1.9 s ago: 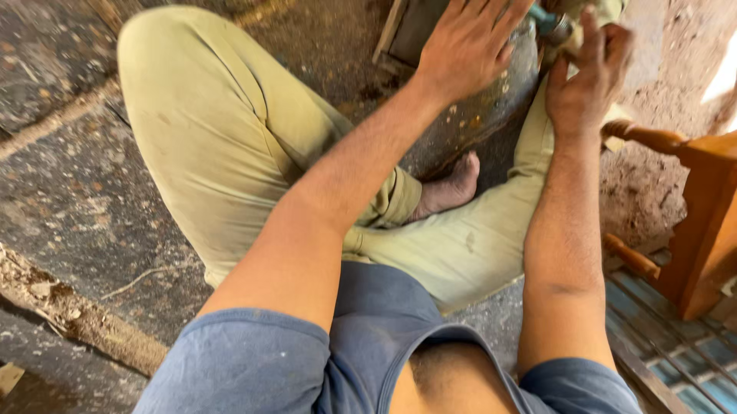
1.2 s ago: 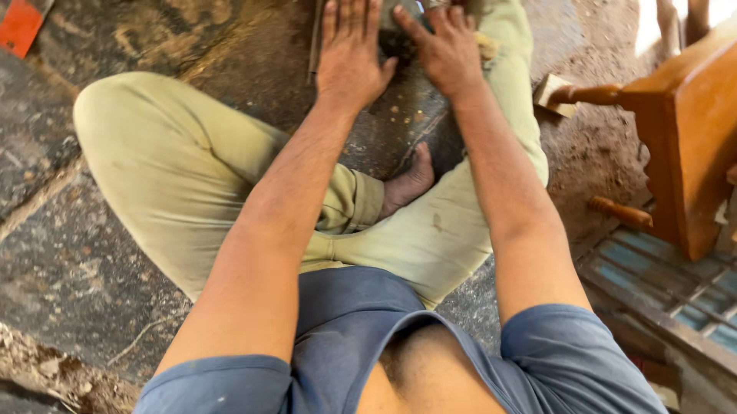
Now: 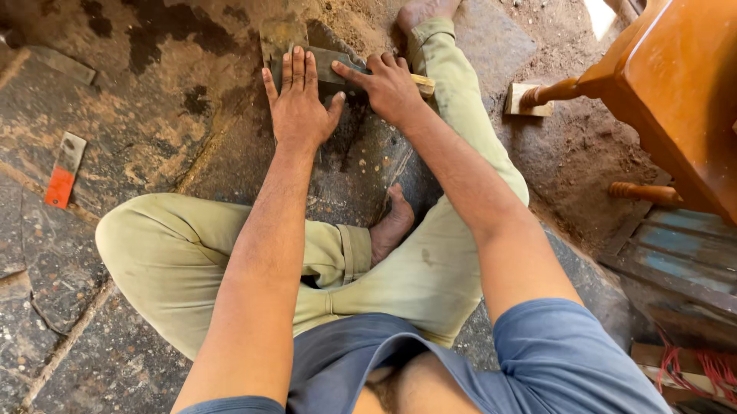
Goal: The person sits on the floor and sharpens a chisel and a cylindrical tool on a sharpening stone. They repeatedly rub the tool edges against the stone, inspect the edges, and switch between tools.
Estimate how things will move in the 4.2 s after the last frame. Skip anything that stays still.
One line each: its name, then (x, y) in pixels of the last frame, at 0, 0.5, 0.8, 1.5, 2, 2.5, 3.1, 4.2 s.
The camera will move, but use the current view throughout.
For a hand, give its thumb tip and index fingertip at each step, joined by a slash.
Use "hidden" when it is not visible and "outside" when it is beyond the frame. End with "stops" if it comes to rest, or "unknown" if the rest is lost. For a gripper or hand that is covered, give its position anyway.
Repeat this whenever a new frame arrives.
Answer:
wide chisel with blue neck and wooden handle: (355, 71) (353, 87) (352, 88) (341, 176) (344, 192) (358, 166) (329, 179) (326, 189)
left hand: (343, 106)/(309, 66) (344, 115)/(309, 73) (335, 114)/(301, 74) (279, 172)/(273, 159) (279, 166)/(278, 161) (253, 155)/(255, 153) (265, 152)/(267, 158) (267, 164)/(262, 157)
right hand: (378, 92)/(337, 75) (377, 100)/(336, 82) (368, 103)/(331, 83) (345, 187)/(339, 170) (341, 203)/(347, 207) (358, 181)/(360, 189) (333, 188)/(338, 199) (332, 200)/(338, 200)

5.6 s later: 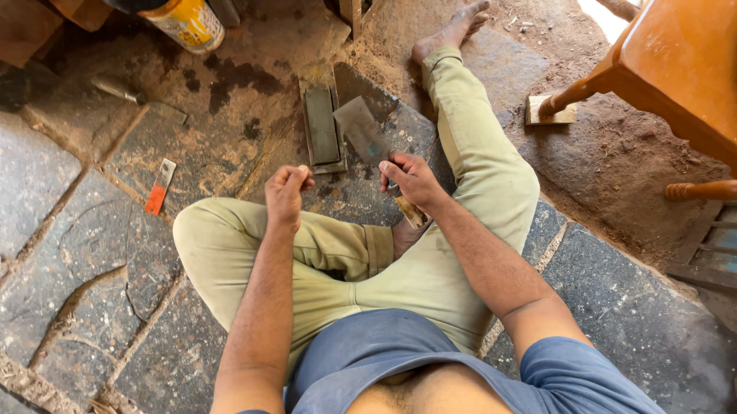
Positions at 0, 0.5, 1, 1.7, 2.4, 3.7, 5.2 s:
wide chisel with blue neck and wooden handle: (380, 159) (343, 187) (363, 209) (362, 213) (363, 224) (330, 175) (319, 179)
left hand: (302, 170)/(307, 176) (338, 171)/(359, 166) (362, 224)/(383, 203) (359, 226)/(385, 196) (374, 223)/(388, 210) (349, 178)/(337, 130) (336, 180)/(323, 138)
right hand: (384, 164)/(385, 177) (364, 184)/(359, 179) (340, 168)/(321, 139) (398, 105)/(396, 98) (380, 164)/(380, 166) (390, 162)/(365, 135) (372, 180)/(344, 145)

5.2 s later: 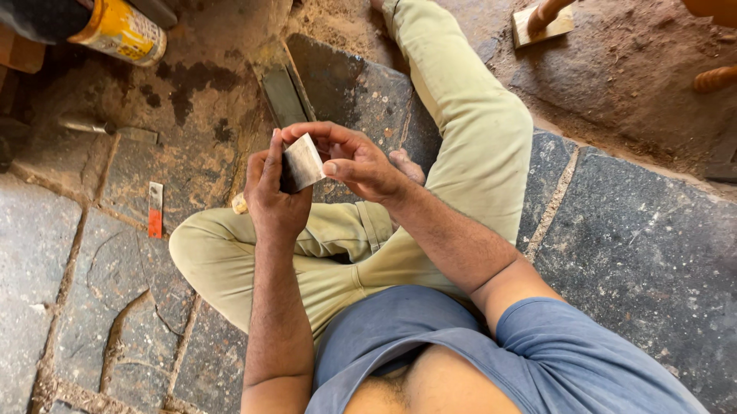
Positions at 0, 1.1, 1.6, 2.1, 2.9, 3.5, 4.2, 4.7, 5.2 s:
wide chisel with blue neck and wooden handle: (282, 175) (291, 179) (283, 179) (285, 179) (293, 180) stops
left hand: (307, 168)/(277, 130) (318, 173)/(291, 134) (312, 171)/(284, 132) (312, 174)/(284, 132) (318, 179)/(296, 136) (318, 176)/(295, 135) (317, 176)/(296, 137) stops
right hand: (330, 166)/(296, 133) (333, 154)/(312, 144) (330, 178)/(300, 137) (328, 164)/(304, 141) (334, 138)/(315, 145) (333, 168)/(311, 146) (331, 166)/(310, 145) (334, 142)/(316, 147) (329, 156)/(312, 151)

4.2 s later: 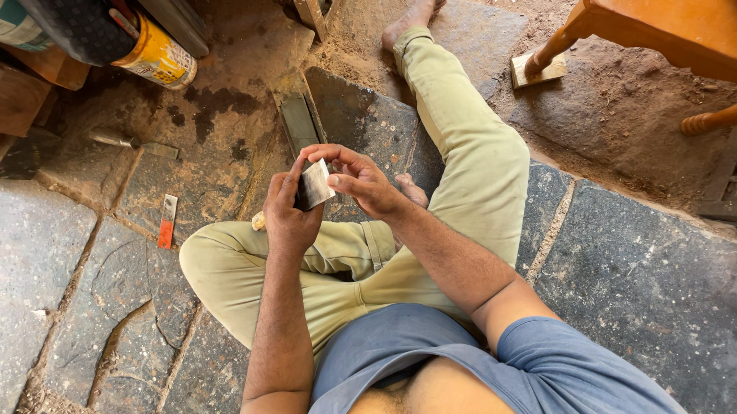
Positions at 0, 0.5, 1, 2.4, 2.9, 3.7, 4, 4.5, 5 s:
left hand: (320, 192)/(302, 154) (324, 196)/(307, 158) (321, 196)/(305, 158) (326, 199)/(313, 163) (327, 197)/(314, 160) (328, 196)/(313, 160) (327, 195)/(312, 161) (333, 197)/(318, 162) (332, 197)/(321, 161)
right hand: (333, 180)/(314, 161) (337, 159)/(320, 164) (332, 172)/(316, 167) (337, 163)/(325, 170) (338, 172)/(327, 169) (342, 174)/(326, 168) (344, 183)/(323, 169) (345, 173)/(333, 172) (346, 170)/(333, 170)

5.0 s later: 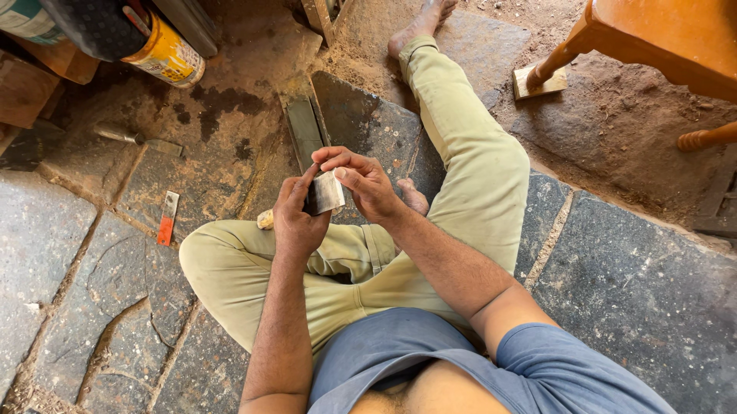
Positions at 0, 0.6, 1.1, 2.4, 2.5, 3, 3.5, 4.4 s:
wide chisel with blue neck and wooden handle: (304, 200) (301, 197) (299, 196) (303, 196) (303, 196) (302, 193) (308, 197) (309, 154)
left hand: (327, 199)/(316, 164) (326, 195)/(311, 162) (323, 194)/(310, 162) (329, 196)/(317, 161) (328, 194)/(315, 161) (327, 191)/(314, 160) (334, 195)/(323, 160) (316, 144)/(311, 118)
right hand: (340, 173)/(327, 173) (338, 189)/(319, 169) (340, 192)/(317, 167) (342, 180)/(327, 170) (343, 183)/(325, 169) (345, 186)/(323, 165) (347, 163)/(334, 169) (348, 177)/(337, 152)

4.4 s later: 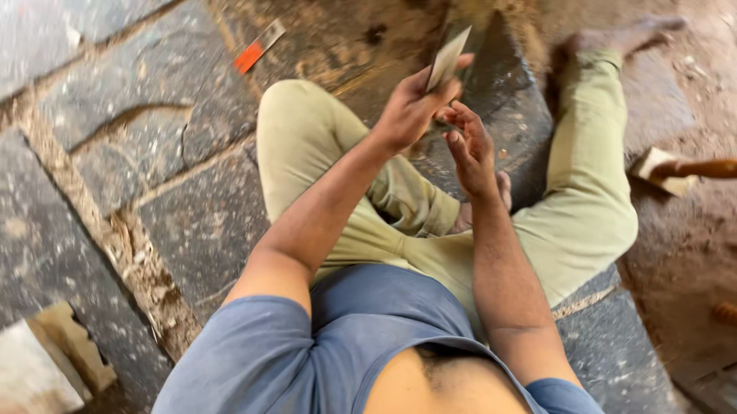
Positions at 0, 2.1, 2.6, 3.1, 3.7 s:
wide chisel with blue neck and wooden handle: (435, 87) (238, 30) stops
narrow chisel with cylindrical metal handle: hidden hidden hidden (459, 132) (489, 99)
left hand: (454, 84)/(467, 55) (387, 16)/outside (394, 20)/outside (441, 133)/(448, 114) (507, 119)/(500, 112)

